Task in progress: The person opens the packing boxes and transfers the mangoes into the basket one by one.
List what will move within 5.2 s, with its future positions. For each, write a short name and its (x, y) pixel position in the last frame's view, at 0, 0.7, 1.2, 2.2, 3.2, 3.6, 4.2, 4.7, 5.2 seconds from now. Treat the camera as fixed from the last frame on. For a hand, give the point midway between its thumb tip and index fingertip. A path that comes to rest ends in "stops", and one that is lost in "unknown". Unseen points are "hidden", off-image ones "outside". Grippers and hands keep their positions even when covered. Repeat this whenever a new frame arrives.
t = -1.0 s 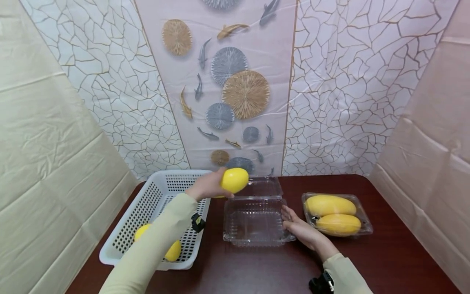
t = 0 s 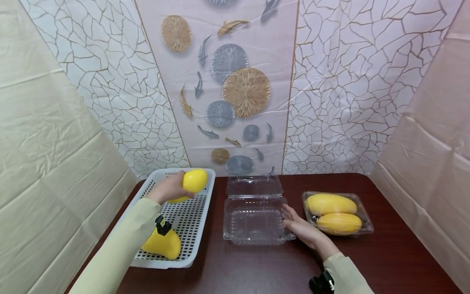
yellow mango: (191, 183) (184, 198) (172, 203) (162, 209) (159, 209) (158, 209) (159, 210) (155, 211) (155, 211)
left hand: (197, 185) (190, 198) (177, 203) (167, 207) (164, 205) (164, 205) (166, 202) (178, 187) (206, 186)

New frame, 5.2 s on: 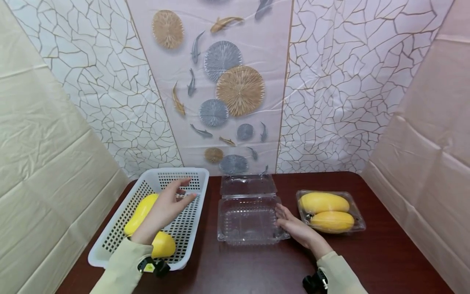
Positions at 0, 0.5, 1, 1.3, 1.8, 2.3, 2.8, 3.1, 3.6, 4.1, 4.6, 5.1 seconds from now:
clear plastic clamshell box: (249, 213) (248, 213) (247, 214) (242, 214) (234, 215) stops
clear plastic mango clamshell box: (330, 212) (330, 212) (330, 212) (330, 212) (330, 212) (330, 212) (330, 212) (330, 212) (330, 212) (330, 212) (330, 212) (321, 210)
left hand: (199, 186) (226, 214) (227, 232) (220, 236) (215, 238) (221, 244) (224, 246) (219, 245) (240, 253) (282, 217) (307, 213) (311, 211)

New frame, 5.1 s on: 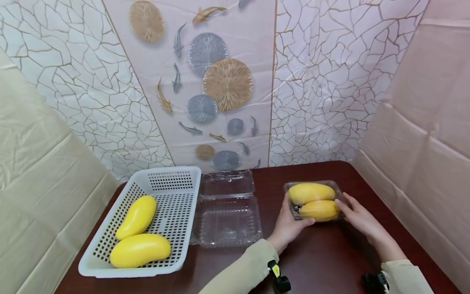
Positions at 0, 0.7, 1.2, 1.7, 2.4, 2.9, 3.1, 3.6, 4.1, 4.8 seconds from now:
small orange-yellow mango: (319, 210) (310, 213) (309, 211) (302, 209) (300, 210) (301, 210) (300, 210) hidden hidden hidden
left hand: (305, 203) (292, 207) stops
right hand: (344, 196) (332, 201) (312, 199) (296, 203) (296, 204) (297, 204) (297, 204) (294, 206) (296, 209) (296, 211)

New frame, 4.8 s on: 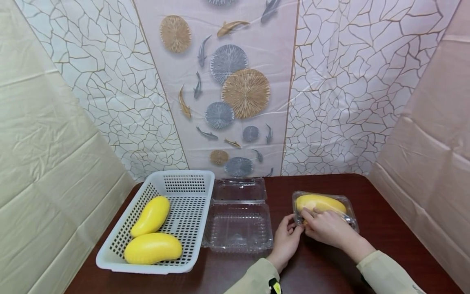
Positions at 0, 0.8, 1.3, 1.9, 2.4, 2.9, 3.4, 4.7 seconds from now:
long yellow mango: (321, 203) (321, 203) (322, 203) (318, 203) (321, 203) (320, 206) (321, 207) (323, 213)
small orange-yellow mango: hidden hidden (313, 221) (323, 222) (326, 221) (327, 224) (327, 226) (330, 237)
right hand: (309, 221) (311, 221) (312, 215) (326, 213) (342, 212) (344, 217) (345, 218) (353, 206)

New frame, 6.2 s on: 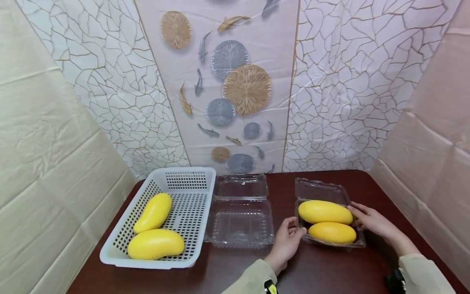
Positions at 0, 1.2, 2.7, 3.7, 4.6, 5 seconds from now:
long yellow mango: (325, 212) (328, 216) (327, 216) (326, 209) (277, 166) (225, 156)
left hand: (306, 221) (328, 209) (326, 212) (322, 203) (277, 161) (226, 153)
right hand: (354, 203) (351, 207) (350, 210) stops

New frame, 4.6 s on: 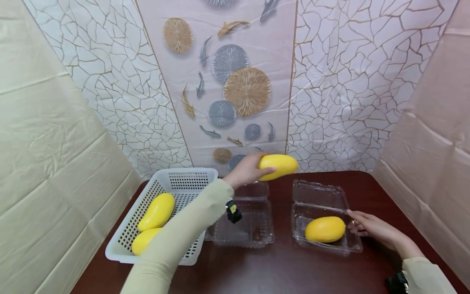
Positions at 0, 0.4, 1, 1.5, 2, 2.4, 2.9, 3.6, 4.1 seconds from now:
long yellow mango: (277, 166) (226, 156) (193, 172) (192, 182) (188, 187) (188, 189) (188, 189) (191, 193) (191, 193)
left hand: (277, 161) (227, 153) (196, 169) (193, 178) (190, 183) (188, 184) (188, 185) (196, 180) (206, 173)

